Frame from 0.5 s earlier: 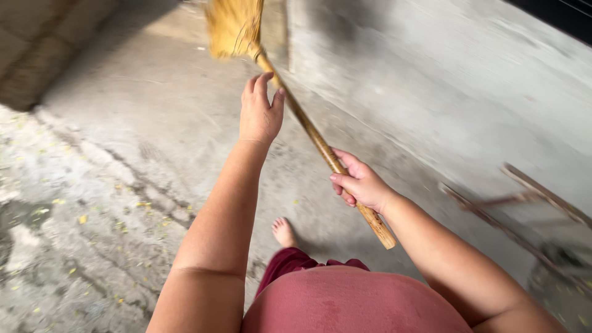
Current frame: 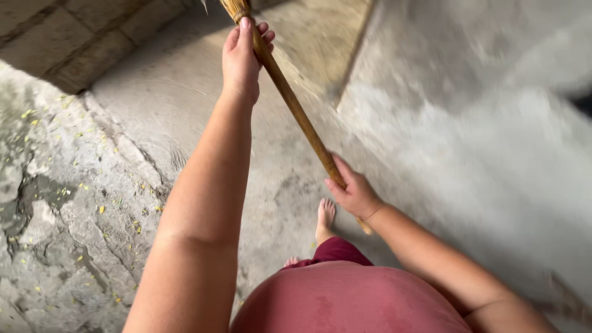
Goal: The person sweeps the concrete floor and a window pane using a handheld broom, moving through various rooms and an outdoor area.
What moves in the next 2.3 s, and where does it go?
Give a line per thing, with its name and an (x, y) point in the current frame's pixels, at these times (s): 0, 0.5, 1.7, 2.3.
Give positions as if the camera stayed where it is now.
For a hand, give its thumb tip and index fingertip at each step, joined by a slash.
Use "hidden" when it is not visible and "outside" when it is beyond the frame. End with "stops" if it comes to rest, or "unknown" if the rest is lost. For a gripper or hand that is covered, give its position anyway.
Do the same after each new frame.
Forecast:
yellow grass broom with wooden handle: (257, 44) outside outside outside
left hand: (244, 21)/(257, 23) outside outside outside
right hand: (329, 182)/(330, 152) outside outside outside

